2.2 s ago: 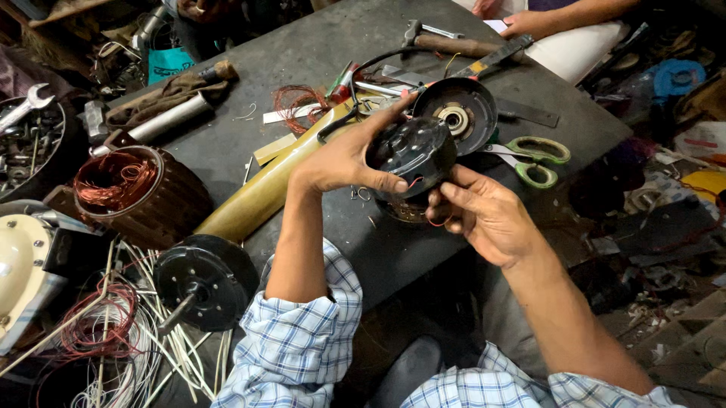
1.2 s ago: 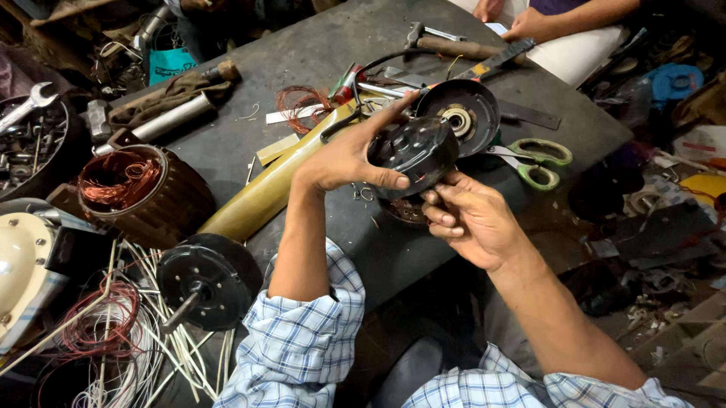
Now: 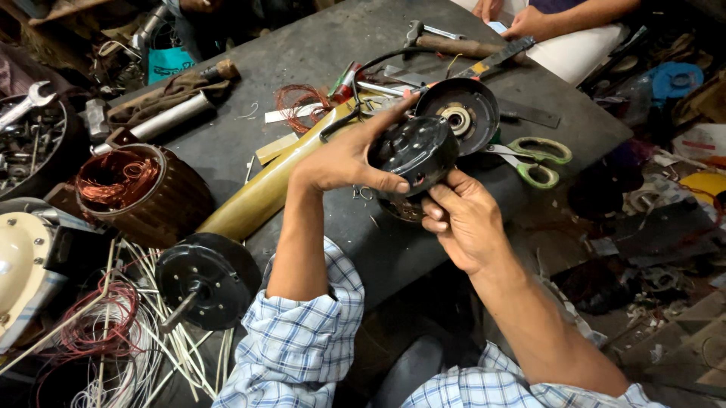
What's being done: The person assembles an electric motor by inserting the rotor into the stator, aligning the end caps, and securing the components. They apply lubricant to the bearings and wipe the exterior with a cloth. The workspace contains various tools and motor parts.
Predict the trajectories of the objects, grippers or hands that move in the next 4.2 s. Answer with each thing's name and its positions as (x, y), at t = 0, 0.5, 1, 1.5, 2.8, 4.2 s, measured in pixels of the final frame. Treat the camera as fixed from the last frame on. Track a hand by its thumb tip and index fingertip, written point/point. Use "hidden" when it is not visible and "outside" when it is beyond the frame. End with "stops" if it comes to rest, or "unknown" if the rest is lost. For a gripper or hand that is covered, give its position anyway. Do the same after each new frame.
black motor end cap with label: (414, 155) (417, 158) (416, 159) (426, 160) (444, 165) (433, 178)
left hand: (402, 195)/(411, 93) (404, 201)/(415, 99) (405, 204)/(417, 101) (437, 201)/(444, 124) (440, 190)/(438, 186) (437, 211)/(441, 187)
right hand: (433, 183)/(431, 180) (438, 190)/(432, 185) (436, 191)/(434, 185) (448, 192)/(441, 180) (447, 223)/(465, 196) (467, 207)/(441, 151)

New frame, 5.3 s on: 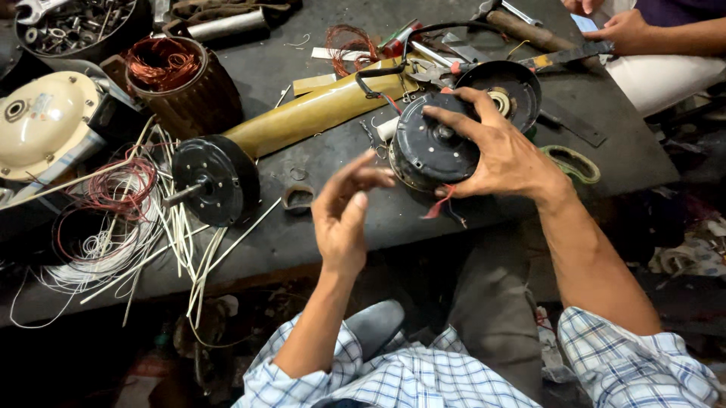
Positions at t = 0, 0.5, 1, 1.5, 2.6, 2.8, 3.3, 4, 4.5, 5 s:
black motor end cap with label: (437, 138) (434, 144) (427, 146) (429, 145) (431, 200) (433, 210) (403, 225) (381, 225) (370, 210) (363, 200)
copper-wound stator with cable: (417, 176) (417, 176) (417, 176) (423, 184) (436, 161) (435, 171) (417, 197) (396, 207) (396, 219) (402, 229)
left hand: (368, 195)/(372, 152) (422, 144)/(391, 111) (405, 148)/(388, 118) (403, 148)/(388, 117) (391, 171)/(381, 137) (380, 178)/(379, 137) (332, 176)/(385, 153) (354, 192)/(344, 154) (334, 198)/(342, 146) (324, 194)/(344, 151)
right hand: (445, 199)/(428, 109) (443, 200)/(423, 117) (436, 199)/(414, 119) (438, 200)/(428, 106) (455, 229)/(485, 165) (448, 248)/(483, 180) (434, 261)/(468, 216) (407, 267)/(441, 229) (389, 270)/(420, 172) (387, 267)/(429, 195)

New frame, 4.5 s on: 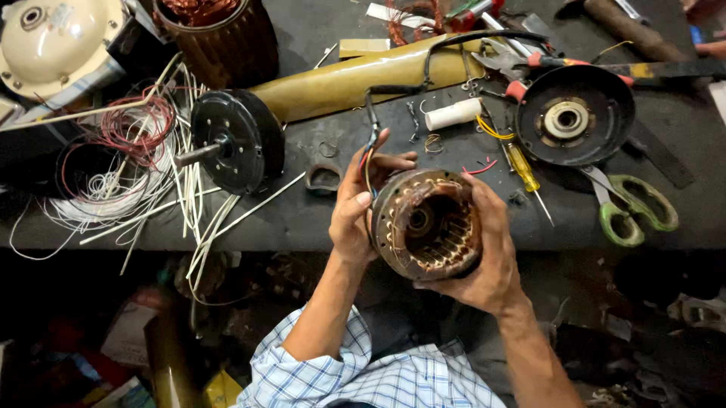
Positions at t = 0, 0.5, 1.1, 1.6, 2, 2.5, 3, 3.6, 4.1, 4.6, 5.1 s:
black motor end cap with label: (406, 218) (400, 203) (471, 220) (484, 220) (484, 220) (478, 217) (395, 200) stops
copper-wound stator with cable: (429, 224) (426, 229) (504, 223) (524, 222) (523, 223) (515, 222) (438, 203) (441, 208) (441, 209) (438, 205) (445, 210)
left hand: (368, 198)/(385, 132) (356, 189)/(386, 138) (458, 223)/(421, 152) (491, 239)/(428, 156) (491, 243)/(420, 154) (479, 248)/(435, 135) (377, 197)/(407, 146) (382, 204)/(409, 150) (381, 203)/(408, 149) (381, 202)/(408, 145) (386, 206)/(412, 148)
right hand: (412, 285)/(478, 188) (409, 280)/(485, 219) (462, 288)/(552, 198) (472, 281)/(518, 199) (473, 286)/(518, 207) (472, 286)/(557, 185) (461, 263)/(492, 164) (493, 155)/(511, 137) (497, 78)/(492, 72) (489, 86)/(487, 71) (493, 1)/outside

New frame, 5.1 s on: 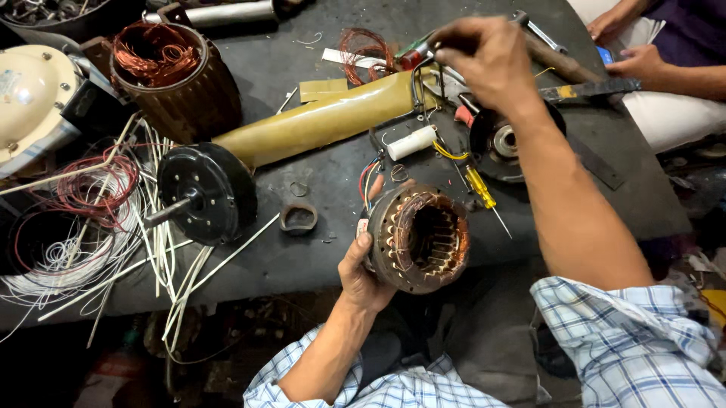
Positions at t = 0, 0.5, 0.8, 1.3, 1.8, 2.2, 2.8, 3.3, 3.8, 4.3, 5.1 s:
black motor end cap with label: (373, 230) (372, 229) (370, 232) (372, 238) (376, 239) (403, 247) (491, 262) (533, 254) (540, 256) (514, 245) (493, 234)
copper-wound stator with cable: (421, 238) (419, 236) (418, 238) (421, 243) (426, 246) (451, 254) (524, 262) (570, 265) (570, 267) (549, 259) (533, 249)
long thin metal bolt: (437, 51) (494, 117) (486, 161) (454, 186) (440, 207) (474, 214) (546, 232) (571, 235) (566, 243) (561, 251) (553, 241)
left hand: (366, 238)/(382, 180) (366, 235)/(379, 179) (365, 238)/(379, 180) (371, 243)/(380, 182) (379, 261)/(389, 182) (435, 274)/(408, 185) (523, 290)/(458, 200) (562, 306)/(495, 186) (545, 310)/(515, 188) (515, 300)/(508, 166) (507, 280)/(482, 158)
right hand: (438, 50)/(434, 34) (551, 90)/(555, 80) (552, 142)/(563, 133) (494, 177)/(505, 161) (453, 212)/(465, 198) (488, 218)/(496, 209) (561, 237)/(559, 230) (579, 237)/(571, 233) (578, 258)/(562, 245) (580, 262)/(572, 256) (577, 248)/(566, 248)

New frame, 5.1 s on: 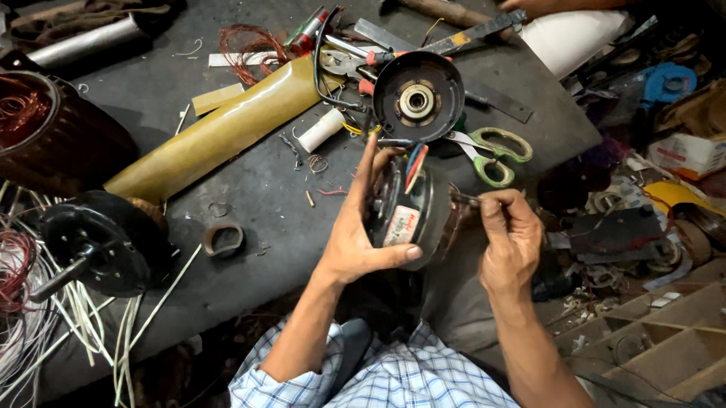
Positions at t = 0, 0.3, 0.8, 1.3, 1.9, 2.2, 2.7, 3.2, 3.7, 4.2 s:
black motor end cap with label: (397, 211) (396, 212) (387, 215) (419, 213) (401, 199) (391, 199) (391, 199) (344, 209) (282, 222) (287, 228)
copper-wound stator with cable: (437, 215) (437, 218) (429, 219) (455, 215) (440, 203) (432, 204) (432, 203) (393, 210) (333, 220) (334, 225)
long thin metal bolt: (466, 199) (466, 198) (456, 198) (461, 187) (468, 173) (465, 167) (465, 160) (425, 152) (338, 158) (339, 165)
left hand: (417, 254)/(371, 136) (419, 255)/(372, 141) (412, 261)/(357, 142) (449, 271)/(387, 142) (433, 239)/(373, 121) (422, 233)/(363, 124) (421, 239)/(362, 127) (361, 251)/(348, 145) (287, 241)/(327, 201) (301, 254)/(331, 210)
right hand: (487, 201)/(480, 203) (486, 197)/(477, 198) (476, 198)/(470, 197) (495, 207)/(484, 207) (480, 196)/(467, 170) (385, 262)/(461, 166) (392, 262)/(451, 153) (372, 277)/(417, 148) (328, 284)/(334, 164) (323, 290)/(336, 167)

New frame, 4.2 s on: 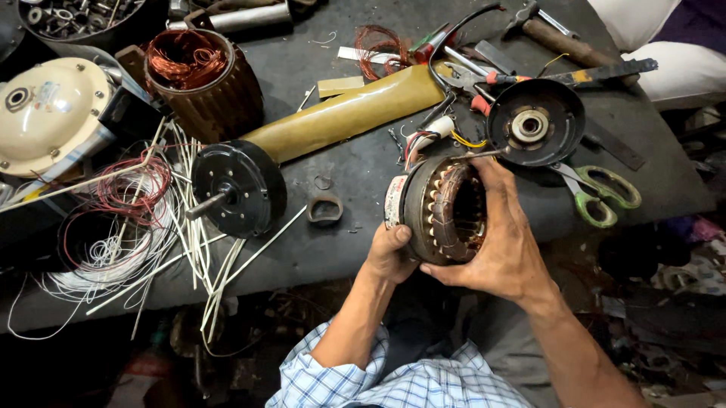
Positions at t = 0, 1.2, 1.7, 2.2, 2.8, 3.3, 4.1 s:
black motor end cap with label: (400, 204) (408, 203) (394, 209) (397, 220) (393, 216) (393, 220) (422, 181)
copper-wound stator with cable: (446, 211) (454, 205) (445, 215) (448, 225) (443, 227) (445, 227) (455, 205)
long thin metal bolt: (476, 154) (475, 150) (464, 159) (470, 177) (468, 180) (480, 190) (468, 151)
left hand: (405, 231)/(432, 200) (428, 245)/(445, 195) (409, 245)/(433, 201) (411, 268)/(433, 205) (400, 257)/(430, 204) (399, 244)/(425, 204) (424, 181)/(413, 139)
right hand: (426, 266)/(476, 155) (439, 265)/(475, 149) (447, 242)/(479, 144) (475, 180)/(479, 168) (473, 184)/(475, 172) (478, 194)/(467, 172) (482, 149)/(477, 139)

